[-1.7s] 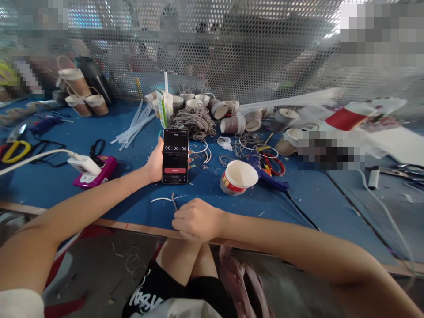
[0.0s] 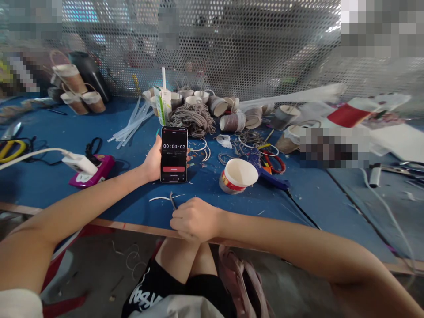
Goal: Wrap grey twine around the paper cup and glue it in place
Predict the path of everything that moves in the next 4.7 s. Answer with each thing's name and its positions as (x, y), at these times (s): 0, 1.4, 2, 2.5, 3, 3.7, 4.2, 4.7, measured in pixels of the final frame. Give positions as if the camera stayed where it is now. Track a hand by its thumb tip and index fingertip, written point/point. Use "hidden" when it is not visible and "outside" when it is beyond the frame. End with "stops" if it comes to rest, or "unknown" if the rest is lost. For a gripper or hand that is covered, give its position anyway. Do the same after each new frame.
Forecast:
black smartphone: (174, 155) (158, 141) (148, 143) (146, 140) stops
red and white paper cup partly wrapped in twine: (237, 177) (237, 177) (237, 177) (237, 177) (230, 169) (210, 149) (199, 141) (208, 156)
strand of grey twine: hidden hidden hidden hidden hidden hidden (208, 162) (221, 167)
left hand: (156, 135)/(187, 141) (141, 130)/(171, 131) (143, 129)/(137, 128) (168, 151)/(155, 127) (184, 169)/(191, 143) (197, 142)/(199, 144) (190, 139)/(187, 138) (198, 150)/(203, 141)
right hand: (174, 226)/(183, 230) (162, 200)/(173, 196) (317, 184)/(332, 220) (298, 179)/(300, 196) (221, 173)/(238, 151) (218, 144)/(216, 148) (208, 159)/(208, 172) (219, 153)/(218, 170)

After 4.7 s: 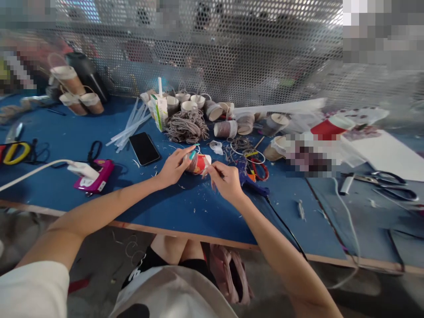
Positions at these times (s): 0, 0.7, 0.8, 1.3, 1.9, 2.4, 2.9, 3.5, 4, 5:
blue hot glue gun: (252, 183) (252, 183) (252, 183) (246, 185) (270, 167) (252, 156) (249, 152) stops
long translucent glue stick: hidden hidden hidden (116, 117) (161, 156) (205, 212) (195, 222) (195, 217) (194, 218) (194, 224)
strand of grey twine: (209, 174) (206, 196) stops
left hand: (190, 157)/(195, 148) (131, 124)/(129, 120) (130, 119)/(128, 117) (114, 138)/(103, 127) (169, 126)/(176, 137) (237, 178)/(226, 187) (230, 189)/(223, 203) (227, 191)/(223, 203) (226, 187)/(220, 202) (227, 190)/(225, 204)
right hand: (206, 164)/(206, 177) (233, 167)/(243, 160) (239, 172)/(248, 164) (255, 191)/(256, 183) (260, 173)/(266, 166) (236, 152)/(236, 153) (237, 162)/(240, 156) (237, 164)/(239, 157) (237, 164)/(239, 157) (236, 167)/(238, 158)

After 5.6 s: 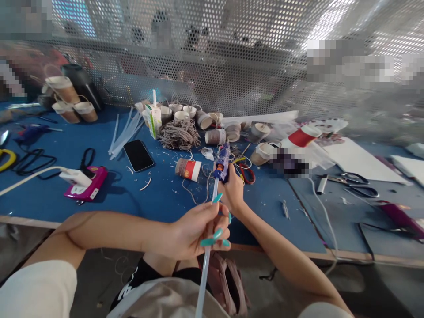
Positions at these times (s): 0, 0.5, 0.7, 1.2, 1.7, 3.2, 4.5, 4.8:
red and white paper cup partly wrapped in twine: (188, 169) (188, 169) (188, 169) (193, 166) (189, 154) (191, 158) stops
blue hot glue gun: (223, 163) (220, 168) (222, 167) (219, 165) (217, 166) hidden (206, 182) (205, 181)
long translucent glue stick: (208, 247) (217, 251) (214, 251) (211, 252) (223, 254) hidden (233, 245) (233, 244)
left hand: (221, 198)/(226, 214) (244, 234)/(223, 236) (199, 219)/(188, 210) (192, 177)/(202, 160) (190, 169)/(190, 143) (231, 239)/(259, 234) (234, 227)/(228, 227) (233, 226)/(227, 226)

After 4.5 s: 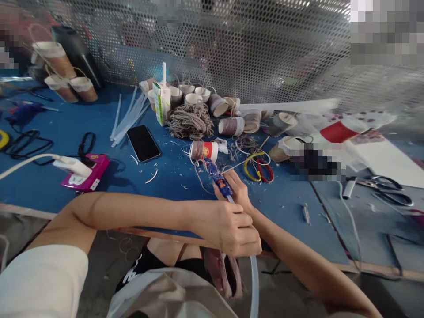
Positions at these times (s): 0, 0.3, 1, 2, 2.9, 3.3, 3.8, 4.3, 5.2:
long translucent glue stick: (252, 256) (252, 256) (254, 254) hidden (256, 248) (255, 248) (254, 247) (254, 247) (258, 247)
left hand: (257, 238)/(246, 235) (256, 237)/(245, 234) (257, 237)/(244, 235) (216, 178)/(257, 166) (193, 156)/(208, 135) stops

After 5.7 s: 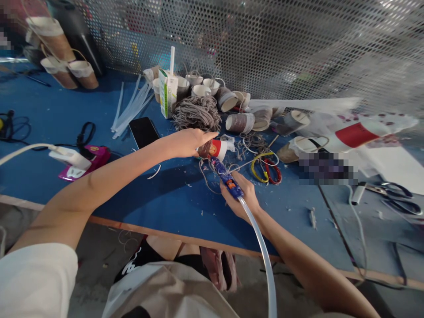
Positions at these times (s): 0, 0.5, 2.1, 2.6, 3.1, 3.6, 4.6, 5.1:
long translucent glue stick: (265, 253) (264, 253) (262, 255) (256, 255) (254, 251) (254, 251) (256, 252) (257, 252)
left hand: (198, 153)/(218, 132) (197, 152)/(218, 132) (261, 237)/(273, 236) (259, 235)/(248, 226) (253, 220)/(245, 224) (254, 217)/(244, 220) (255, 220)/(241, 223) (258, 227)/(241, 225)
right hand: (223, 183)/(227, 188) (223, 182)/(225, 186) (218, 179)/(220, 181) (219, 178)/(220, 178) (220, 178)/(223, 179) (220, 177)/(224, 180) (221, 180)/(227, 186) (222, 181)/(227, 187)

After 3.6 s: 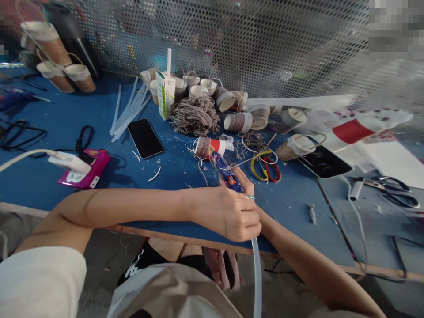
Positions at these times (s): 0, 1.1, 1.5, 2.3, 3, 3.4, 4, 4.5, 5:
blue hot glue gun: (226, 172) (226, 175) (226, 176) (225, 179) (225, 181) (225, 180) (225, 180) (254, 169) (239, 159)
long translucent glue stick: (256, 250) (258, 251) (259, 251) (260, 252) (260, 251) (259, 250) (262, 250) (274, 256) (222, 231)
strand of grey twine: (204, 177) (204, 177) (204, 177) (204, 177) (204, 177) (204, 177) (204, 177) (204, 177) (214, 187)
left hand: (255, 216)/(245, 219) (256, 220)/(242, 222) (259, 226)/(242, 225) (267, 248)/(243, 227) (262, 232)/(243, 226) (262, 252)/(241, 225) (258, 233)/(255, 227) (203, 145)/(222, 127) (198, 157)/(207, 138)
right hand: (220, 177)/(224, 180) (221, 180)/(227, 185) (222, 181)/(227, 186) (222, 184)/(228, 190) (223, 185)/(227, 191) (225, 185)/(230, 193) (224, 185)/(225, 190) (239, 171)/(241, 173) (243, 169)/(247, 158)

